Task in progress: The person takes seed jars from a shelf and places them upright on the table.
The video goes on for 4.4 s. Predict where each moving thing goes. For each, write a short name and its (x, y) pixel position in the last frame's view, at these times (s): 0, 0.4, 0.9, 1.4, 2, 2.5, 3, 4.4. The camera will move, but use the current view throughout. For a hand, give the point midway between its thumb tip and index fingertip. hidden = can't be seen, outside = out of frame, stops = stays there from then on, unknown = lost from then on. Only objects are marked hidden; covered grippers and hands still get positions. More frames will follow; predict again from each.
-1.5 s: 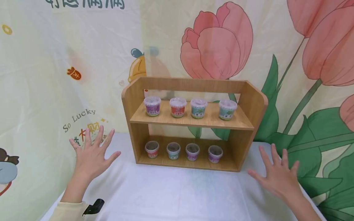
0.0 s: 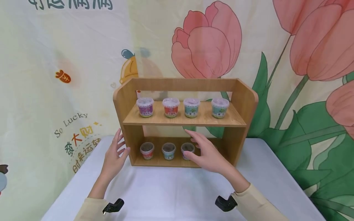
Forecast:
purple-label seed jar: (145, 107) (145, 107) (145, 107) (145, 107) (144, 109) (142, 111) (148, 120) (154, 159)
right hand: (183, 142) (162, 125) (145, 110) (141, 106) (140, 107) (137, 110) (144, 120) (149, 161)

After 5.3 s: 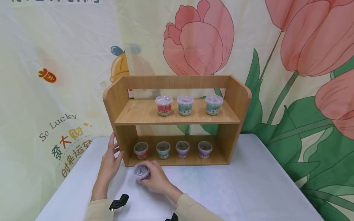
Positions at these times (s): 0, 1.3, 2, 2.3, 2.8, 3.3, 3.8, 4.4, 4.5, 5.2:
red-label seed jar: (164, 106) (164, 106) (164, 106) (164, 106) (163, 106) (161, 106) (160, 107) (161, 110) (159, 111) (162, 131)
right hand: (137, 175) (137, 174) (166, 114) (164, 110) (158, 105) (157, 106) (156, 108) (155, 112) (154, 112) (157, 132)

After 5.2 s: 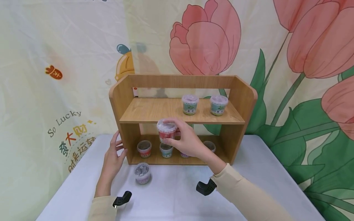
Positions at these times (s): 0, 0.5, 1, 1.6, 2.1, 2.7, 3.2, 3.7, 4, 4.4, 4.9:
red-label seed jar: (167, 130) (168, 144) (167, 153) (165, 163) (164, 167) (162, 170) stops
right hand: (162, 131) (163, 146) (162, 156) (161, 166) (160, 170) (157, 173) (157, 174) (159, 174) (161, 172) (168, 151) (191, 116)

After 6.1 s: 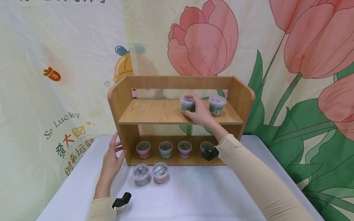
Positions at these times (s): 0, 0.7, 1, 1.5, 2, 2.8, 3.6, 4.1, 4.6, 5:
teal-label seed jar: (188, 105) (188, 106) (188, 109) (191, 114) (192, 133) (183, 163) (179, 171) stops
right hand: (183, 104) (183, 106) (183, 109) (186, 117) (187, 137) (178, 165) (174, 174) (174, 175) (176, 177) (185, 159)

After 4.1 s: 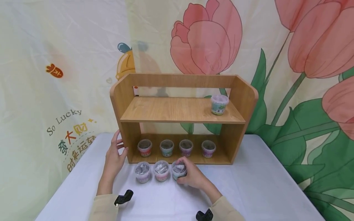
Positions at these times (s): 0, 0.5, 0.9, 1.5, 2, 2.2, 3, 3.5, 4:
right hand: (175, 174) (177, 175) (187, 158) (218, 106) (216, 100) (216, 101) (215, 103) (215, 103) (214, 107)

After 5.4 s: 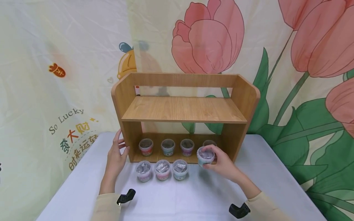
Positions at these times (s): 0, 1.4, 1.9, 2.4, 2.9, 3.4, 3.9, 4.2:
teal-label seed jar: (206, 157) (198, 168) stops
right hand: (201, 160) (194, 171) (193, 172) (194, 168) (185, 152) (157, 143) (144, 147) (142, 148)

